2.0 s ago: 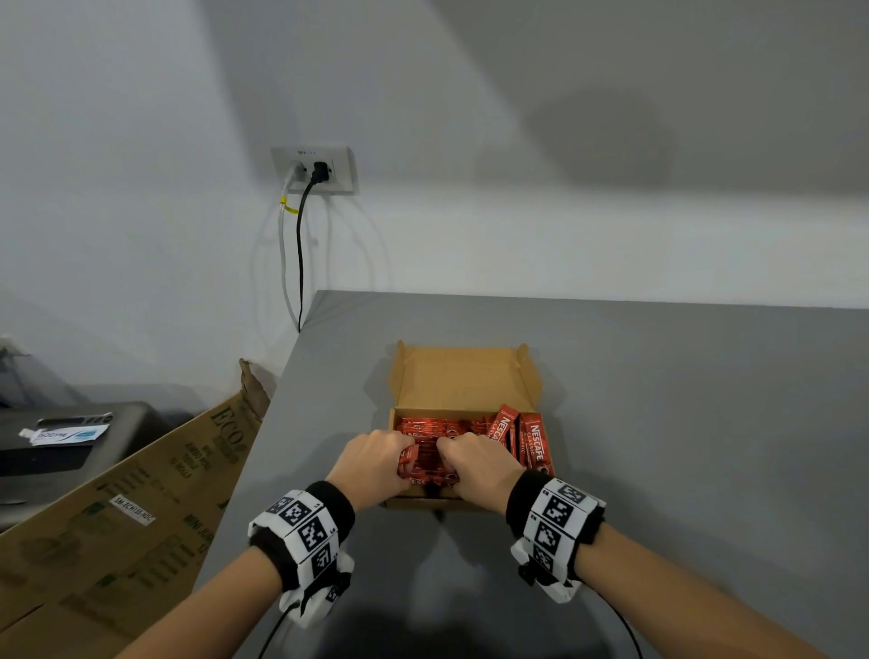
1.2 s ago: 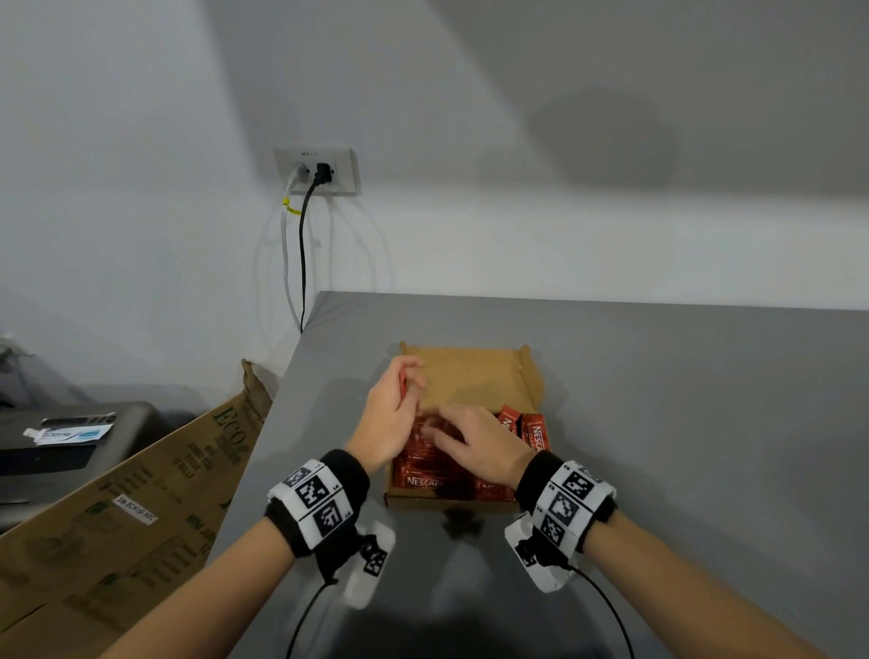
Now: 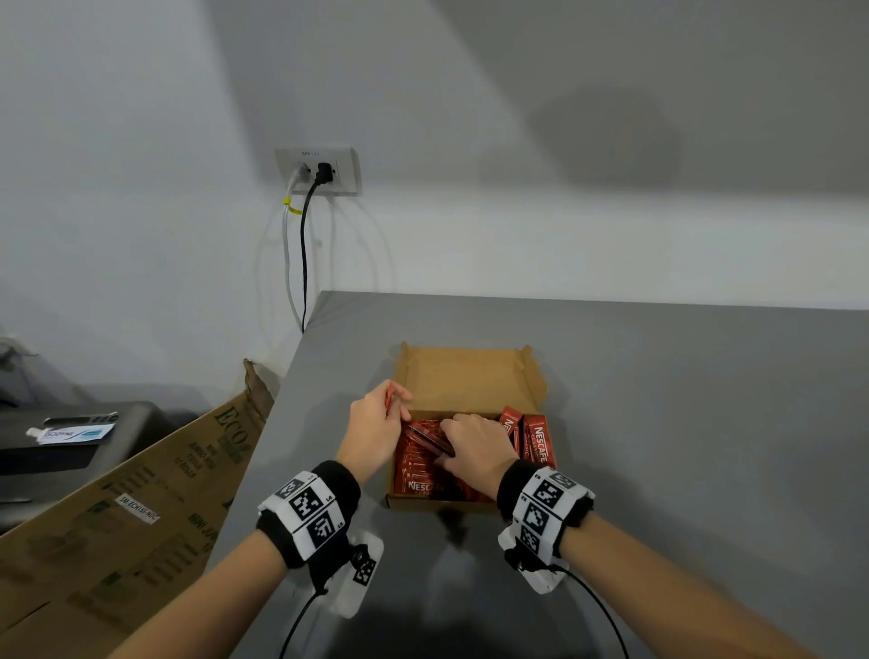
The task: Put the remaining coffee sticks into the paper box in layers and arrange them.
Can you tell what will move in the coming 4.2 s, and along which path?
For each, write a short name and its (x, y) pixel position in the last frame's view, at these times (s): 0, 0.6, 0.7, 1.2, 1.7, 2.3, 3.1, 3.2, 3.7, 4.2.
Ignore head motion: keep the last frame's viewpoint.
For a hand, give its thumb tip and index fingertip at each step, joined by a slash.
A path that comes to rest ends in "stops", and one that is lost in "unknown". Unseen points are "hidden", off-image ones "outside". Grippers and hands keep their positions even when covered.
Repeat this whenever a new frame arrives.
red Nescafe coffee stick: (426, 439) (440, 414) (442, 403) (459, 380) (424, 477) (426, 479) hidden hidden hidden hidden
red Nescafe coffee stick: (388, 401) (393, 407) (389, 398) (411, 409) (393, 412) (415, 457) (390, 384) (396, 388) (427, 405) (426, 424)
left hand: (391, 394)/(409, 398) (424, 399)/(426, 403) (414, 391)/(418, 396) (444, 406)/(436, 417) (392, 424)/(400, 428) (412, 479)/(405, 464) (404, 379)/(398, 400) (402, 363)/(413, 384) (424, 392)/(420, 396) (412, 403)/(417, 398)
right hand: (434, 451)/(444, 432) (453, 416)/(437, 408) (456, 420)/(445, 378) (456, 396)/(460, 387) (432, 483)/(433, 477) (444, 477)/(441, 474) (413, 449)/(423, 434) (403, 433)/(401, 417) (432, 428)/(432, 418) (437, 422)/(429, 416)

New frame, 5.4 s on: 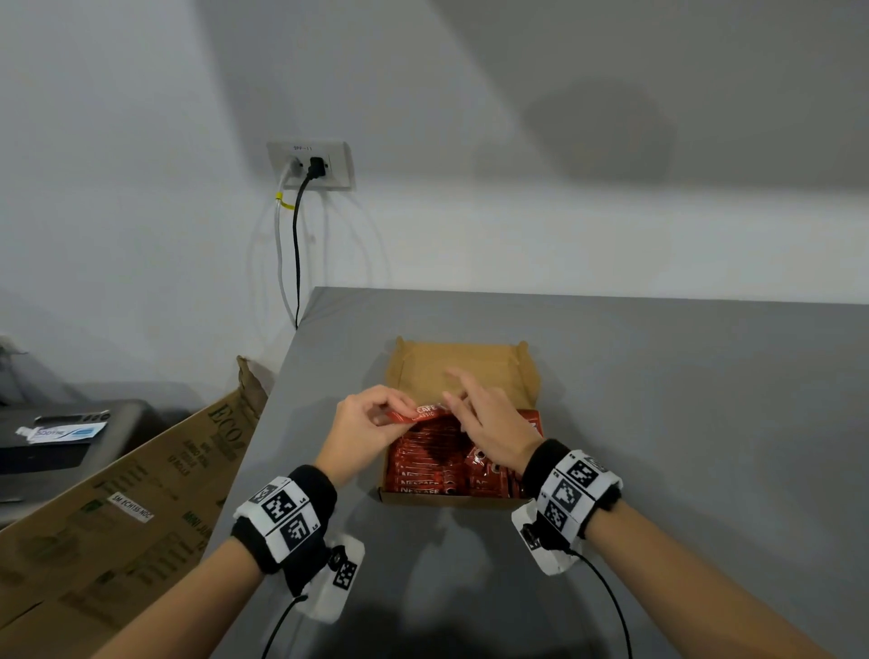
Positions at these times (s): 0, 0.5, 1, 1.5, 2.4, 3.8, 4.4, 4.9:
red Nescafe coffee stick: (422, 412) (418, 417) (422, 473) (420, 488) hidden hidden hidden hidden
red Nescafe coffee stick: (498, 424) (498, 424) (498, 424) (498, 424) (498, 424) (489, 408) (439, 409) (431, 440)
bunch of red coffee sticks: hidden hidden hidden hidden hidden (421, 381) (385, 372) (376, 400)
left hand: (411, 421)/(410, 422) (408, 429)/(414, 414) (409, 467)/(409, 465) (407, 467)/(403, 475) (472, 424)/(471, 422) (427, 379)/(437, 401) (416, 385)/(415, 381) (411, 425)/(406, 425)
right hand: (443, 394)/(438, 378) (436, 437)/(437, 431) (447, 479)/(444, 473) (450, 486)/(450, 487) (500, 439)/(531, 426) (474, 401)/(481, 373) (473, 401)/(456, 395) (448, 438)/(444, 437)

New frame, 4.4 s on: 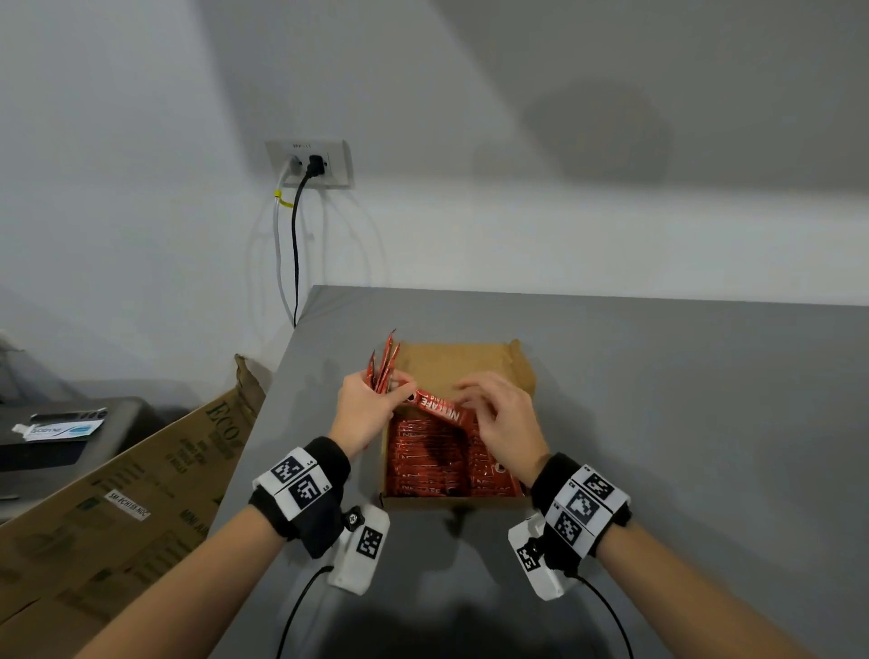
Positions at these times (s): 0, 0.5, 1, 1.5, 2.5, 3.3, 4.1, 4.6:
red Nescafe coffee stick: (437, 406) (428, 437) (443, 402) (414, 465) (416, 476) (416, 494) hidden hidden
bunch of red coffee sticks: (383, 370) (374, 398) (403, 397) (400, 436) (405, 440) (414, 453) (401, 397) (406, 429)
left hand: (414, 383)/(413, 380) (409, 423)/(404, 423) (437, 426)/(427, 421) (403, 486)/(401, 462) (407, 484)/(392, 473) (412, 477)/(401, 466) (409, 419)/(400, 429) (439, 425)/(443, 442)
right hand: (471, 399)/(454, 393) (446, 436)/(442, 435) (436, 410)/(435, 408) (418, 473)/(425, 460) (433, 477)/(429, 482) (447, 489)/(442, 488) (429, 422)/(426, 389) (424, 407)/(435, 387)

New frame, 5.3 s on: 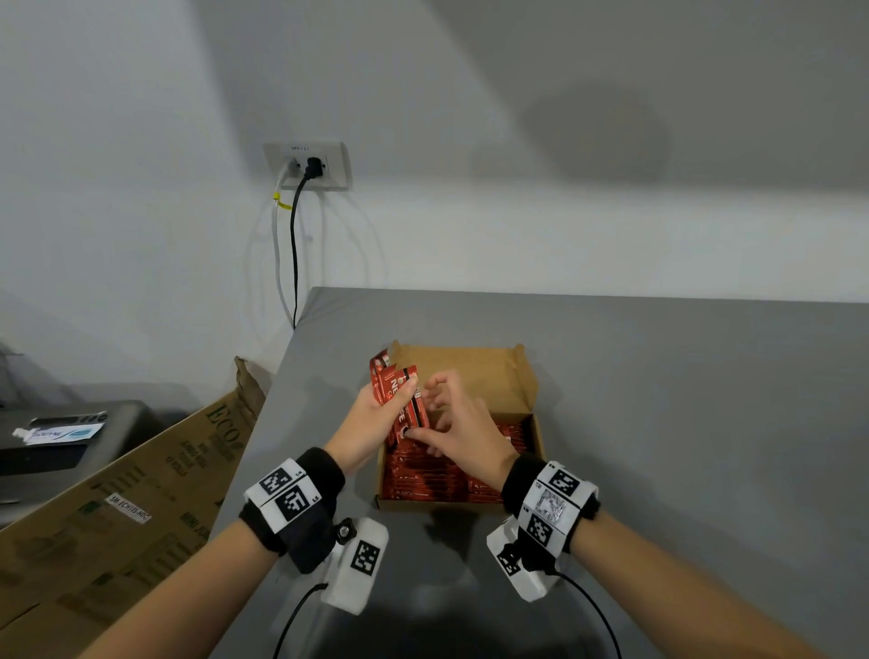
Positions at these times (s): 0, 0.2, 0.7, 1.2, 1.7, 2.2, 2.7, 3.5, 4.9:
bunch of red coffee sticks: (390, 385) (386, 376) (395, 390) (386, 401) (403, 450) (412, 463) (414, 468) (405, 449) (409, 465)
red Nescafe coffee stick: (413, 404) (430, 395) (431, 396) (427, 421) (414, 492) (421, 505) (429, 492) (410, 512) hidden
left hand: (415, 379)/(428, 391) (408, 367)/(427, 387) (430, 408)/(420, 410) (419, 420)/(418, 417) (412, 488)/(413, 480) (410, 500)/(407, 484) (407, 497)/(405, 470) (403, 490)/(404, 485) (409, 499)/(403, 483)
right hand: (407, 425)/(425, 386) (422, 411)/(439, 402) (474, 392)/(463, 362) (443, 410)/(442, 398) (438, 493)/(437, 486) (451, 499)/(448, 501) (458, 490)/(459, 486) (448, 498)/(446, 500) (437, 506)/(447, 501)

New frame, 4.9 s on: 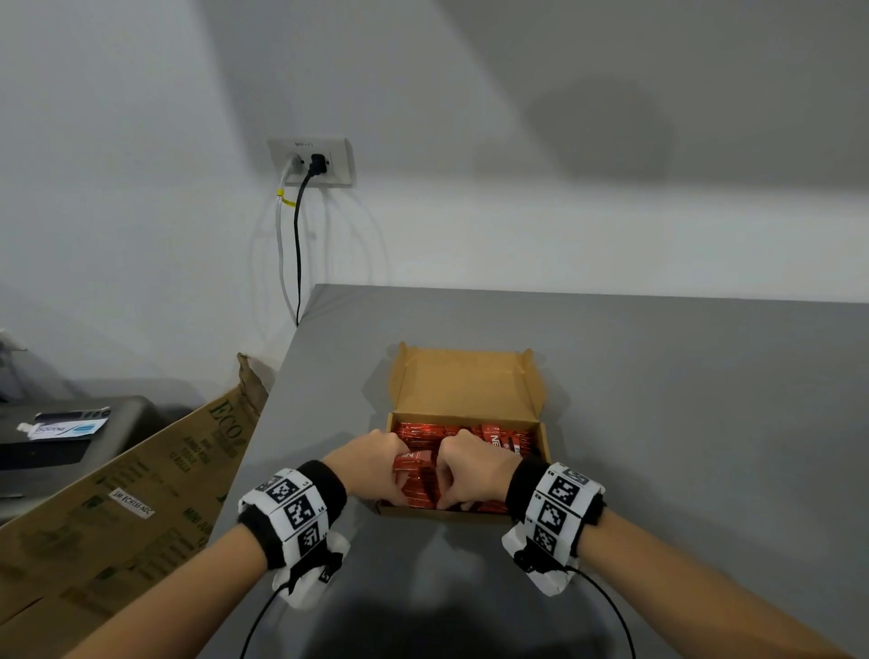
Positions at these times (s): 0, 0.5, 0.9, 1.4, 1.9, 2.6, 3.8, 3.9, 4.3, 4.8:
bunch of red coffee sticks: (411, 462) (421, 428) (407, 422) (383, 388) (401, 397) (422, 454) (413, 476) stops
red Nescafe coffee stick: hidden hidden (441, 403) (443, 404) (443, 382) (419, 492) (422, 507) hidden hidden hidden
left hand: (412, 496)/(405, 480) (442, 444)/(428, 448) (426, 420)/(436, 424) (411, 403)/(412, 400) (435, 416)/(423, 415) (431, 496)/(417, 449) (416, 489)/(405, 491) (409, 495)/(403, 481) (408, 499)/(402, 484) (423, 494)/(409, 475)
right hand: (440, 503)/(450, 498) (442, 430)/(440, 430) (457, 400)/(451, 396) (463, 410)/(448, 389) (434, 405)/(430, 388) (440, 497)/(434, 494) (447, 502)/(446, 504) (448, 509)/(448, 506) (444, 508)/(446, 499) (441, 498)/(445, 500)

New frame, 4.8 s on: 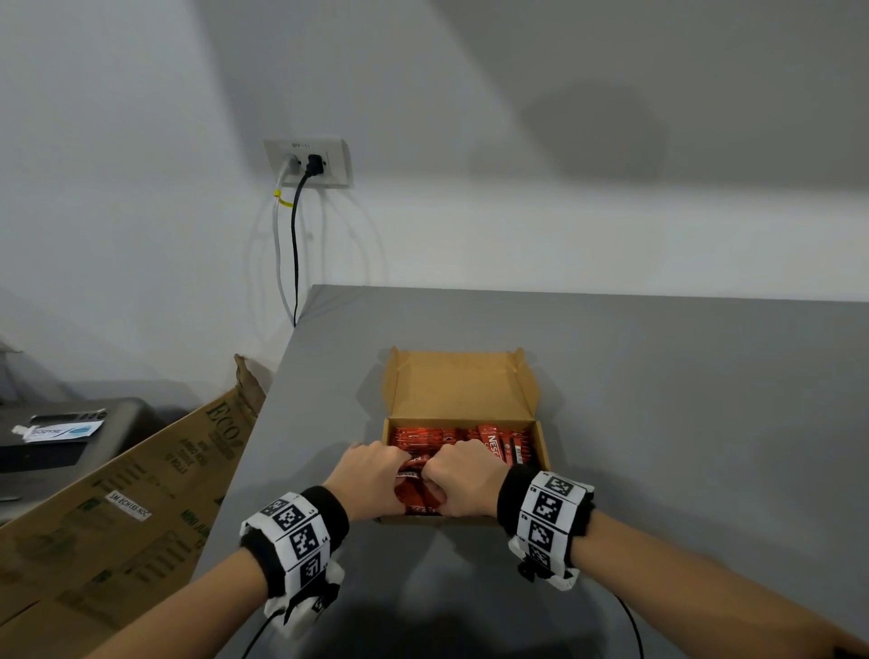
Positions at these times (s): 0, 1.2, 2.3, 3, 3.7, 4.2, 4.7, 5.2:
bunch of red coffee sticks: (411, 469) (418, 403) (427, 376) (407, 378) (475, 459) (471, 455) (455, 455) (464, 462)
red Nescafe coffee stick: hidden (493, 461) (458, 370) (453, 391) (515, 449) (492, 488) (475, 501) (483, 503)
left hand: (421, 493)/(407, 475) (421, 409)/(419, 421) (440, 374)/(449, 381) (425, 387)/(428, 401) (480, 511)/(464, 464) (479, 495)/(465, 449) (461, 496)/(449, 480) (473, 497)/(459, 492)
right hand: (439, 497)/(443, 499) (510, 406)/(524, 415) (436, 377)/(439, 398) (463, 395)/(460, 341) (517, 463)/(523, 459) (499, 500)/(504, 499) (496, 495)/(491, 494) (505, 493)/(496, 500)

